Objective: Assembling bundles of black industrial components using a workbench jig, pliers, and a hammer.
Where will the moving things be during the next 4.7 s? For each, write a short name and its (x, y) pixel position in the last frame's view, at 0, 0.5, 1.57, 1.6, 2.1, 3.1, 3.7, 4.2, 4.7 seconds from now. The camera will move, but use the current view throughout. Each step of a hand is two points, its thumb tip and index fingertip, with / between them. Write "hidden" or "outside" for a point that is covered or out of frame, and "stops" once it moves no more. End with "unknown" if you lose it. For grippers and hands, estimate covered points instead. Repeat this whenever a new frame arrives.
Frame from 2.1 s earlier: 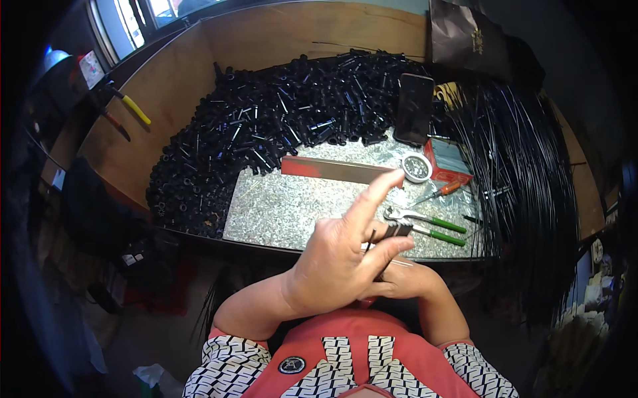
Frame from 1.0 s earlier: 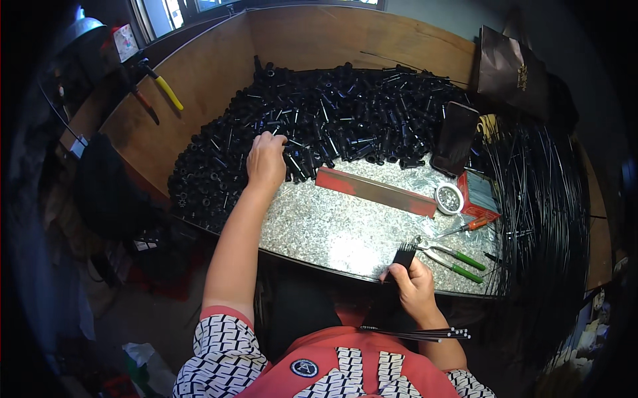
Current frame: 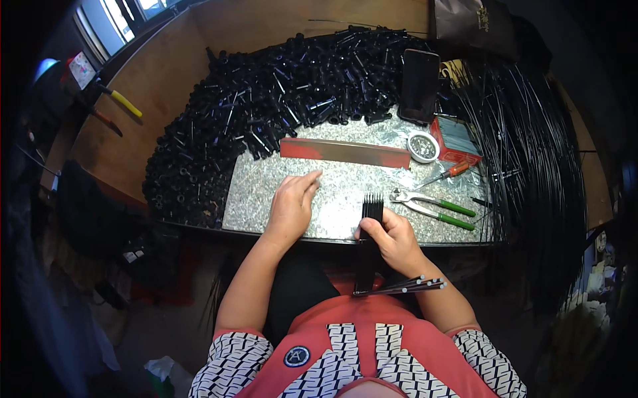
short black plastic hub: (288, 145) (346, 176) (352, 189) (352, 189) (352, 188) (351, 190) (350, 193) (348, 199) (351, 201)
left hand: (317, 190)/(321, 174) (348, 173)/(351, 161) (344, 187)/(351, 170) (345, 187)/(351, 170) (345, 187)/(352, 170) (344, 190)/(352, 173) (350, 211)/(352, 192) (345, 213)/(351, 197) (355, 218)/(356, 198)
right hand: (364, 221)/(362, 229) (363, 222)/(360, 229) (360, 222)/(356, 230) (360, 221)/(356, 230) (362, 221)/(356, 230) (358, 220)/(354, 227) (355, 223)/(351, 224) (352, 230)/(357, 234) (353, 231)/(365, 239)

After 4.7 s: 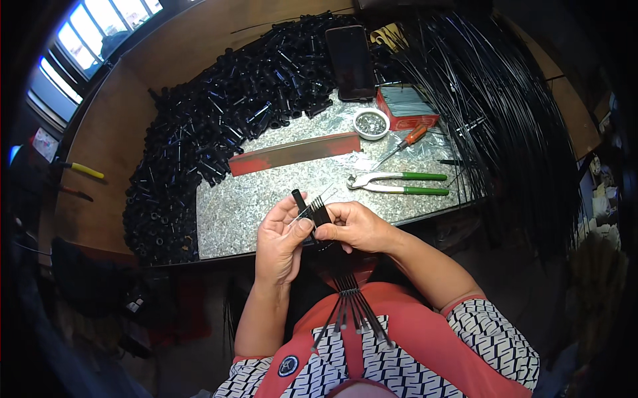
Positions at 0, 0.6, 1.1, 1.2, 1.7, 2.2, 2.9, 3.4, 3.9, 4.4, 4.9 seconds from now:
short black plastic hub: (301, 203) (299, 202) (304, 200) (308, 197) (313, 192) (315, 191) (318, 190) (322, 196) stops
stepped black plastic runner tube: hidden hidden hidden hidden hidden (242, 139) (306, 153) (310, 166) (312, 171) stops
left hand: (309, 219)/(307, 198) (292, 214)/(309, 205) (295, 211)/(320, 199) (297, 209)/(320, 201) (302, 203)/(326, 188) unknown
right hand: (314, 231)/(331, 235) (310, 232)/(330, 235) (312, 232)/(331, 236) (316, 229)/(324, 233) (256, 124)/(260, 119) (235, 134)/(236, 129) (306, 149)/(294, 127) (307, 166)/(301, 142) (306, 175)/(298, 147) (309, 176)/(302, 155) (304, 182)/(302, 161)

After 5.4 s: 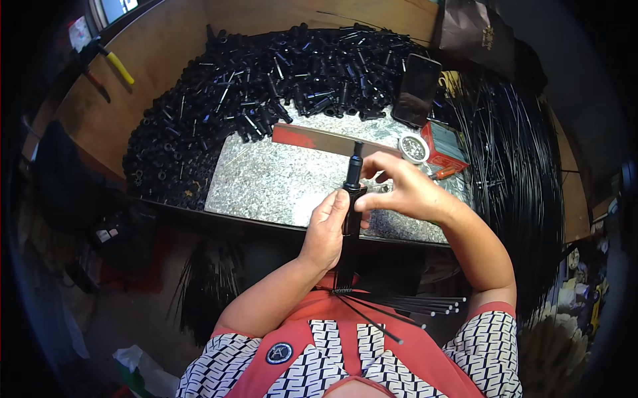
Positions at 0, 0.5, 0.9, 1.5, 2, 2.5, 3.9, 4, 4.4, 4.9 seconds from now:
bundle of black umbrella ribs: (348, 254) (351, 253) (345, 250) (340, 249) (340, 251) (337, 254) (332, 249) (332, 249) (332, 248) (318, 229)
short black plastic hub: (350, 193) (349, 197) (336, 196) (329, 198) (324, 200) (326, 199) (315, 189) stops
stepped black plastic runner tube: (355, 166) (352, 170) (336, 169) (326, 169) (321, 170) (327, 170) (315, 159) (315, 159) (314, 159) (305, 160)
left hand: (341, 190)/(363, 191) (341, 193)/(363, 193) (329, 195)/(349, 187) (319, 197)/(340, 184) (317, 193)/(337, 184) (319, 196)/(340, 184) (309, 183)/(325, 176) (310, 183)/(324, 175) (309, 186)/(327, 179) (311, 189)/(337, 169)
right hand: (359, 206)/(363, 175) (355, 207)/(360, 192) (343, 211)/(359, 201) (336, 208)/(337, 229) (335, 207)/(337, 230) (331, 212)/(327, 226) (328, 204)/(333, 221) (328, 202)/(332, 220) (327, 202)/(331, 221) (320, 203)/(331, 220)

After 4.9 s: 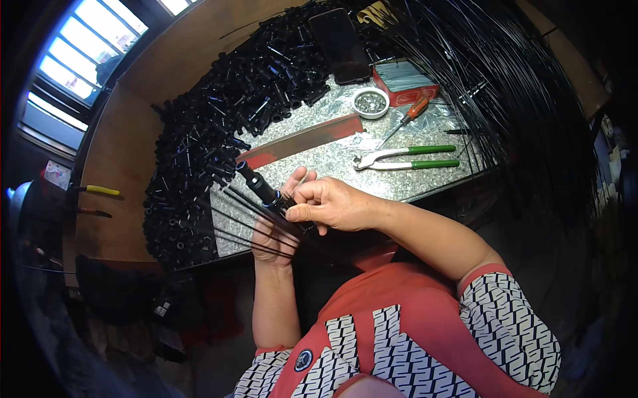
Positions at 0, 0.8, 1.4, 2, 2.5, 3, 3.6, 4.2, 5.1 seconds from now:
bundle of black umbrella ribs: (299, 237) (220, 228) (223, 240) (217, 229) (213, 233) (219, 239) (217, 233) (252, 245) (263, 246)
stepped black plastic runner tube: (257, 184) (220, 208) (222, 221) (222, 219) (215, 226) (219, 232) (225, 233) (248, 240) (261, 244)
green-handled pincers: (402, 159) (402, 159) (402, 159) (402, 159) (402, 159) (402, 159) (403, 160) (351, 190) (350, 242)
left hand: (272, 207)/(295, 172) (244, 222)/(231, 212) (245, 240)/(235, 222) (250, 221)/(220, 209) (249, 227)/(236, 223) (254, 231)/(242, 225) (253, 224)/(249, 224) (302, 262)/(267, 219) (295, 276)/(296, 230)
right hand: (287, 214)/(308, 222) (255, 234)/(276, 227) (260, 246)/(277, 240) (250, 234)/(268, 227) (258, 235)/(268, 232) (262, 243)/(271, 233) (416, 169)/(423, 154) (377, 192)/(382, 172) (378, 257)/(379, 243)

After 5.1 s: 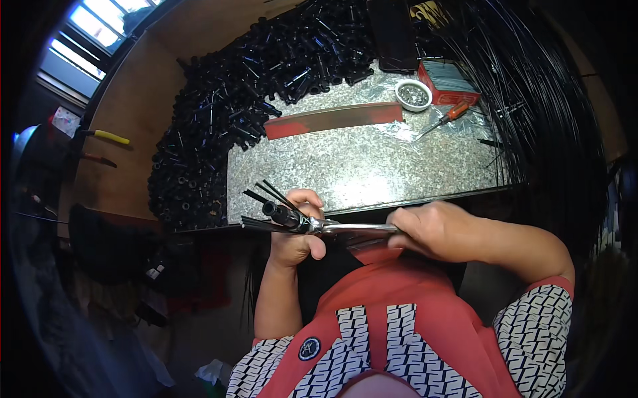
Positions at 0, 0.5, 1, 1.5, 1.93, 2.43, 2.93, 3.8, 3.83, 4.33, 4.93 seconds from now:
bundle of black umbrella ribs: (284, 219) (279, 219) (285, 208) (290, 208) (287, 206) (285, 210) (305, 210) (277, 216) (277, 215) (282, 208) (281, 209)
stepped black plastic runner tube: (282, 216) (281, 213) (291, 201) (294, 198) (288, 198) (288, 204) (311, 205) (280, 211) (280, 211) (284, 204) (284, 204)
green-handled pincers: (377, 229) (368, 246) (365, 230) (369, 229) (370, 217) (385, 210) (391, 214) (379, 184) (378, 185) (377, 191) (378, 192)
left hand: (316, 255)/(321, 207) (326, 248)/(321, 208) (327, 243)/(324, 205) (327, 238)/(319, 186) (327, 240)/(313, 185) (325, 246)/(313, 191) (358, 239)/(320, 207) (304, 243)/(304, 216) (311, 244)/(306, 216) (327, 232)/(311, 208) (329, 231)/(313, 212)
right hand: (400, 249)/(403, 235) (393, 259)/(403, 265) (399, 229)/(404, 231) (395, 238)/(395, 234) (389, 238)/(399, 227) (415, 217)/(416, 194) (424, 212)/(426, 192) (421, 170)/(430, 155) (419, 170)/(429, 154) (424, 179)/(434, 176) (429, 183)/(440, 181)

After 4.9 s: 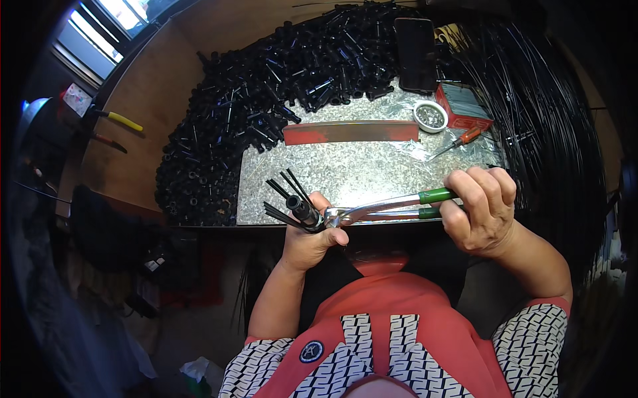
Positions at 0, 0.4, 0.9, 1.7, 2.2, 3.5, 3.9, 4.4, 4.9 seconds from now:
bundle of black umbrella ribs: (298, 214) (293, 234) (300, 244) (301, 224) (326, 221) (325, 216) (313, 210) (317, 213) (321, 215)
stepped black plastic runner tube: (302, 210) (299, 229) (313, 244) (311, 224) (334, 220) (334, 213) (320, 210) (323, 213) (327, 216)
green-handled pincers: (401, 208) (397, 233) (400, 266) (394, 254) (404, 228) (401, 229) (431, 142) (411, 113) (414, 103)
left hand: (345, 240)/(328, 220) (324, 261)/(319, 227) (345, 274)/(346, 231) (332, 269)/(347, 222) (355, 262)/(352, 218) (367, 249)/(356, 225) (356, 241)/(344, 203) unknown
right hand: (444, 204)/(455, 203) (424, 249)/(440, 228) (428, 298)/(416, 255) (428, 254)/(428, 266) (438, 238)/(409, 201) (410, 250)/(414, 232) (447, 158)/(445, 148) (435, 116)/(436, 115) (432, 111)/(436, 111)

